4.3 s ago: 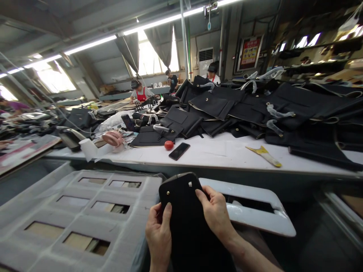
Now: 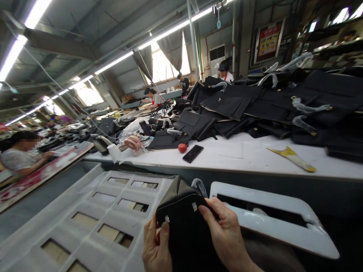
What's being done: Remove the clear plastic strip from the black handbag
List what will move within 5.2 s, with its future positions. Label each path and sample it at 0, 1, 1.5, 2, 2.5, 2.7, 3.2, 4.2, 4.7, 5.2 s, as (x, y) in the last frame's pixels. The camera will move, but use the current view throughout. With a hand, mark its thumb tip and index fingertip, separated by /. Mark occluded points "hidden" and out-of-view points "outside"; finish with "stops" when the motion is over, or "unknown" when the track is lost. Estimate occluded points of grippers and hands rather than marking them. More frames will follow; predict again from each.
black handbag with plastic-wrapped handle: (187, 230) (176, 239) (175, 243) (175, 248) (177, 246) (177, 246) (178, 245) (181, 237) (181, 235) (183, 233)
left hand: (165, 221)/(158, 211) (180, 213)/(181, 212) (176, 217)/(178, 215) (173, 222)/(176, 220) (177, 221)/(178, 218) (176, 221)/(177, 219) (175, 220)/(177, 221) (175, 211)/(181, 212) (177, 209)/(182, 210) (186, 207)/(185, 205)
right hand: (202, 205)/(199, 210) (187, 223)/(181, 226) (185, 225)/(179, 228) (184, 228)/(178, 231) (185, 226)/(179, 228) (185, 226)/(179, 229) (186, 226)/(180, 229) (190, 215)/(185, 220) (189, 214)/(185, 218) (191, 210)/(188, 215)

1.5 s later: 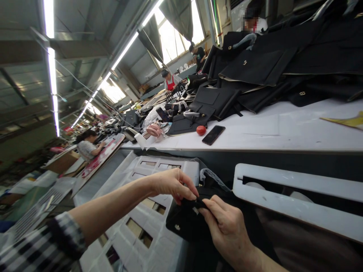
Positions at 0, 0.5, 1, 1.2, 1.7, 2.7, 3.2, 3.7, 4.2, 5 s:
black handbag with plastic-wrapped handle: (197, 223) (197, 227) (199, 225) (199, 225) (200, 224) (203, 217) (203, 216) (205, 214) (203, 218) (198, 249)
left hand: (196, 200)/(198, 198) (193, 204)/(197, 202) (197, 204)/(199, 201) (196, 203)/(198, 201) (195, 202)/(198, 203) (195, 193)/(201, 194) (197, 192)/(202, 193) (207, 191)/(206, 188) (201, 185)/(199, 191) (194, 213)/(191, 219)
right hand: (206, 208)/(200, 210) (205, 210)/(199, 211) (207, 208)/(201, 209) (206, 208)/(201, 210) (207, 208)/(202, 210) (211, 198)/(206, 202) (210, 197)/(207, 201) (212, 193)/(209, 198) (212, 200)/(207, 194) (206, 229)/(206, 236)

